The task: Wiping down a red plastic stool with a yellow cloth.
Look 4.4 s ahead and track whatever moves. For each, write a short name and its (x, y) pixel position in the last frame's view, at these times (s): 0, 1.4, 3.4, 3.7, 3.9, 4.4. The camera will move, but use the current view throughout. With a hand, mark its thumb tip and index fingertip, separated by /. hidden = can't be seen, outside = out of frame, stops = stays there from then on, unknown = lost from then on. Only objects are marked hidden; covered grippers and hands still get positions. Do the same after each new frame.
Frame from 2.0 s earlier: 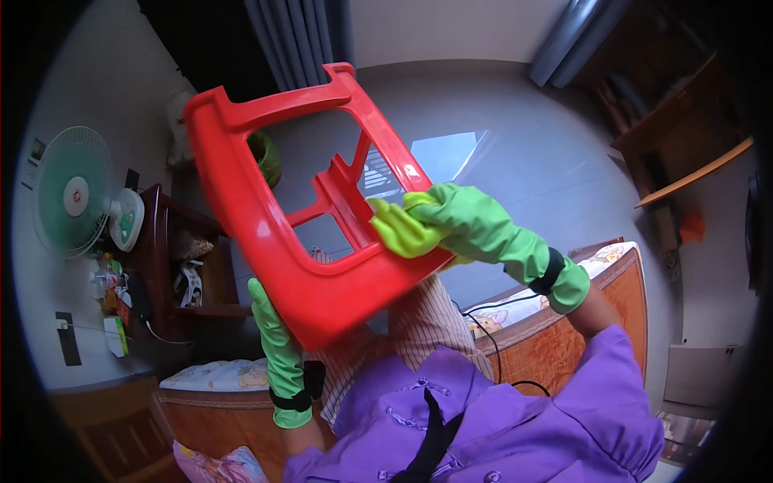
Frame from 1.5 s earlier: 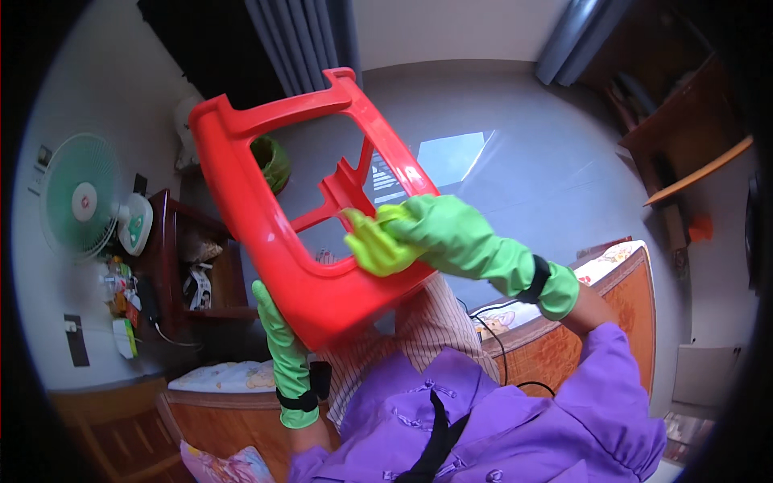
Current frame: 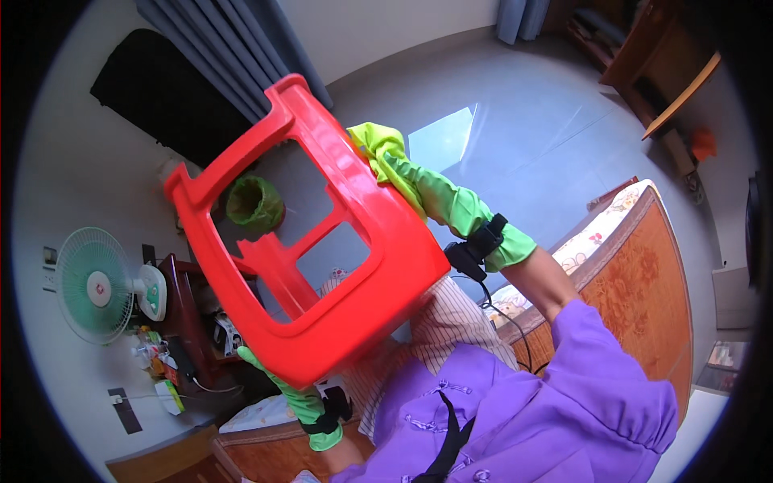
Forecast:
red plastic stool: (308, 242) (320, 216) (271, 328) (267, 334) (254, 325) (317, 237)
yellow cloth: (380, 151) (416, 244) hidden hidden (278, 108) (294, 109)
left hand: (247, 348)/(259, 314) (387, 336)/(359, 297) (327, 276)/(283, 250) (336, 303)/(290, 276) (345, 343)/(295, 314) (394, 373)/(381, 342)
right hand: (393, 170)/(380, 163) (429, 272)/(410, 241) unknown

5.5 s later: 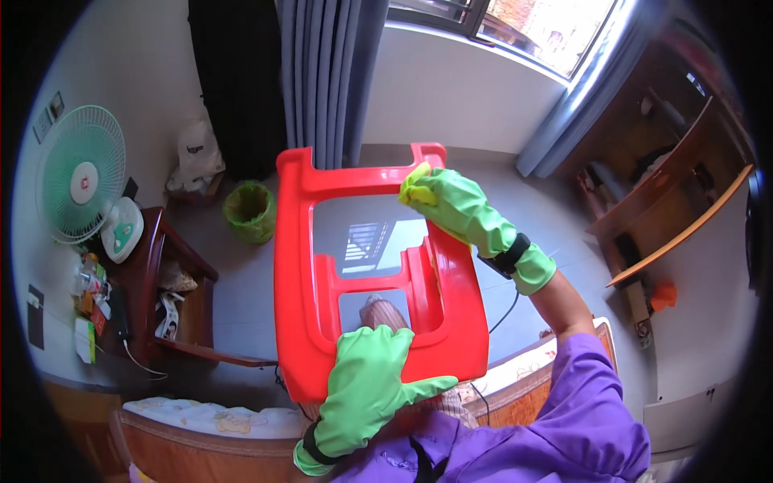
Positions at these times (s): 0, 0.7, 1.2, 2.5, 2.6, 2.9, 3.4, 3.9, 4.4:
yellow cloth: (419, 190) (420, 185) (414, 190) (462, 208) (462, 208) (435, 179) (436, 264) (434, 265) (428, 256)
left hand: (394, 404)/(398, 377) (396, 407)/(401, 382) (395, 413)/(401, 388) (384, 423)/(390, 399) (385, 422)/(391, 398) (381, 424)/(387, 400) (375, 423)/(380, 399) (383, 425)/(387, 400) (388, 430)/(387, 403)
right hand: (416, 203)/(412, 196) (421, 207)/(419, 194) (411, 193)/(409, 184) (442, 181)/(445, 172) (444, 179)/(446, 171) (426, 184)/(428, 177) (422, 191)/(424, 182) (434, 194)/(431, 183) (414, 192)/(408, 187)

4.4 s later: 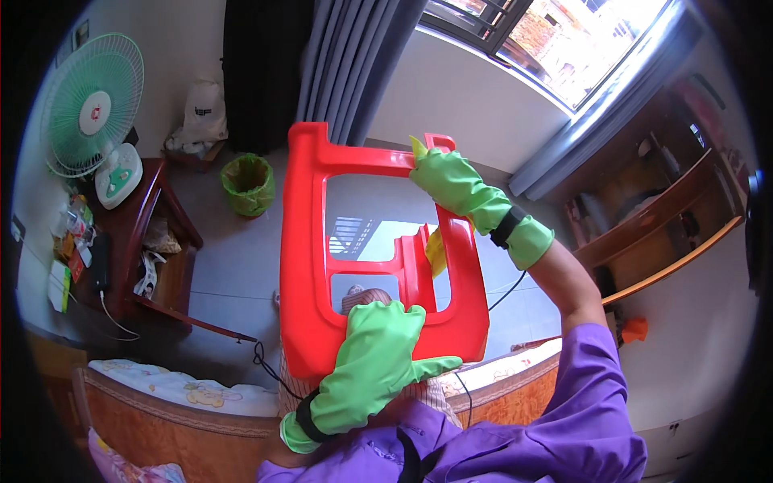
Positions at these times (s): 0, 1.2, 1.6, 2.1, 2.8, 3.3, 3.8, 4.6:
yellow cloth: (434, 245) (418, 151) (479, 233) (427, 145) (420, 172) (463, 191) (414, 169) (437, 159)
left hand: (375, 413)/(376, 385) (397, 411)/(381, 375) (442, 370)/(407, 332) (439, 374)/(400, 336) (445, 362)/(400, 326) (397, 390)/(383, 359) (363, 400)/(369, 382) (386, 403)/(378, 372)
right hand: (431, 183)/(426, 177) (419, 181)/(417, 178) (476, 197)/(478, 196) (441, 163)/(438, 154) (432, 186)/(437, 185) (463, 180)/(460, 175) (441, 184)/(436, 178) (440, 172)/(440, 169)

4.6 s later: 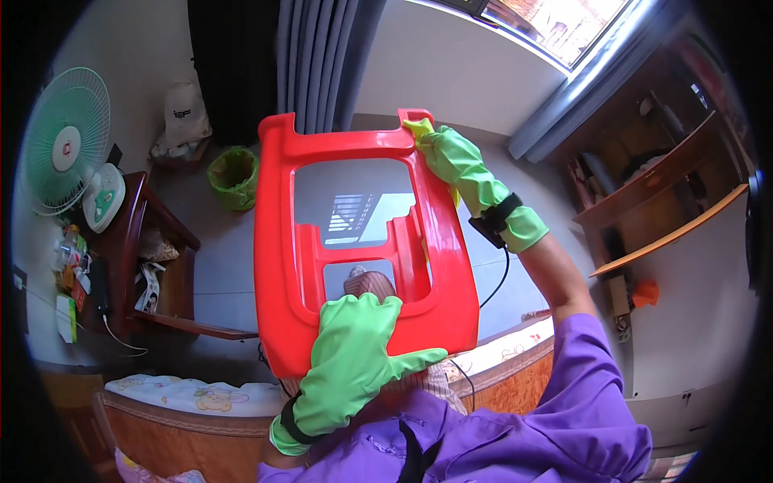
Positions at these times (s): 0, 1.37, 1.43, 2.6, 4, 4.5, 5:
red plastic stool: (362, 251) (349, 251) (350, 250) (339, 256) (354, 263) (357, 264) (366, 264)
yellow cloth: (422, 132) (425, 136) (426, 117) (279, 168) (308, 161) (371, 117) (334, 154)
left hand: (383, 402)/(373, 371) (440, 358)/(395, 313) (444, 357)/(395, 311) (439, 368)/(399, 331) (449, 382)/(406, 337) (455, 385)/(411, 341) (420, 413)/(384, 368)
right hand: (426, 146)/(426, 143) (380, 104)/(380, 101) (376, 53)/(374, 54) (301, 170)/(285, 155) (344, 150)/(328, 132) (368, 77)/(345, 67) (372, 148)/(357, 156)

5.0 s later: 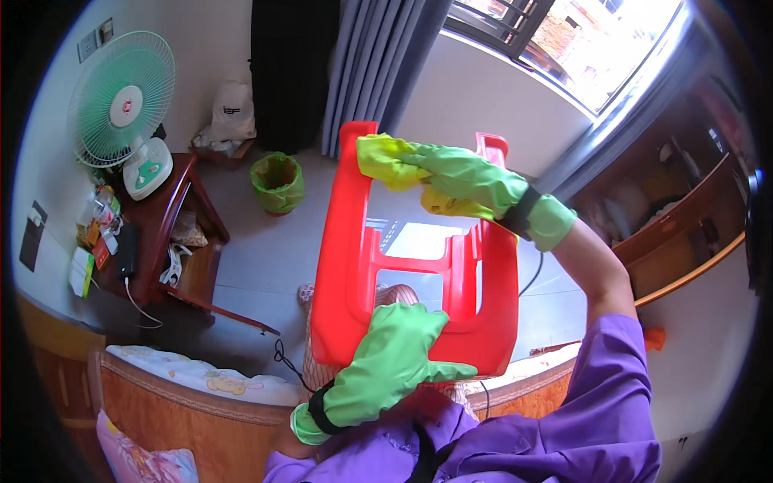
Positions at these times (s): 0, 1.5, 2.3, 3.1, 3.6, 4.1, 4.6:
red plastic stool: (417, 260) (413, 262) (432, 249) (428, 255) (433, 247) (442, 250) (435, 250)
yellow cloth: (396, 165) (446, 186) (516, 265) (484, 173) (468, 229) (490, 180) (462, 209)
left hand: (448, 400)/(421, 354) (397, 412)/(390, 380) (444, 389)/(417, 338) (445, 392)/(420, 341) (440, 372)/(412, 321) (441, 371)/(415, 320) (446, 348)/(417, 298)
right hand: (429, 165)/(415, 170) (435, 182)/(436, 178) (524, 288)/(511, 253) (478, 139)/(475, 136) (467, 268)/(471, 236) (489, 192)/(482, 184) (470, 214)/(465, 205)

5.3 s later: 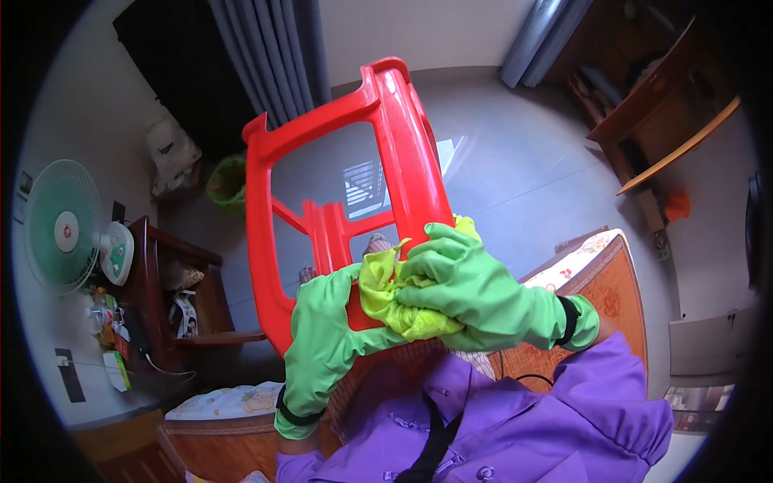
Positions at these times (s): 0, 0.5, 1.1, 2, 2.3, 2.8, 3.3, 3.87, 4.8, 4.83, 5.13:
red plastic stool: (348, 217) (351, 233) (335, 238) (355, 226) (362, 226) (349, 221) (346, 228) (344, 226) (354, 223) stops
yellow cloth: (399, 293) (428, 225) (414, 256) (400, 158) (373, 113) (386, 153) (363, 196) (365, 248) (374, 264) (373, 265) (403, 269)
left hand: (408, 329)/(365, 276) (419, 330)/(368, 266) (397, 340)/(337, 232) (388, 303)/(372, 275) (372, 308)/(357, 282) (299, 301)/(294, 294) (289, 294)/(293, 290) (292, 257)/(319, 286) (283, 257)/(312, 271) stops
right hand: (436, 326)/(403, 295) (463, 238)/(432, 211) (441, 272)/(420, 251) (421, 165)/(402, 154) (394, 129)/(378, 117) (385, 150)/(369, 151) (368, 194)/(362, 219) (392, 288)/(366, 259) (385, 299)/(367, 259) (381, 304)/(366, 264) (413, 313)/(399, 277)

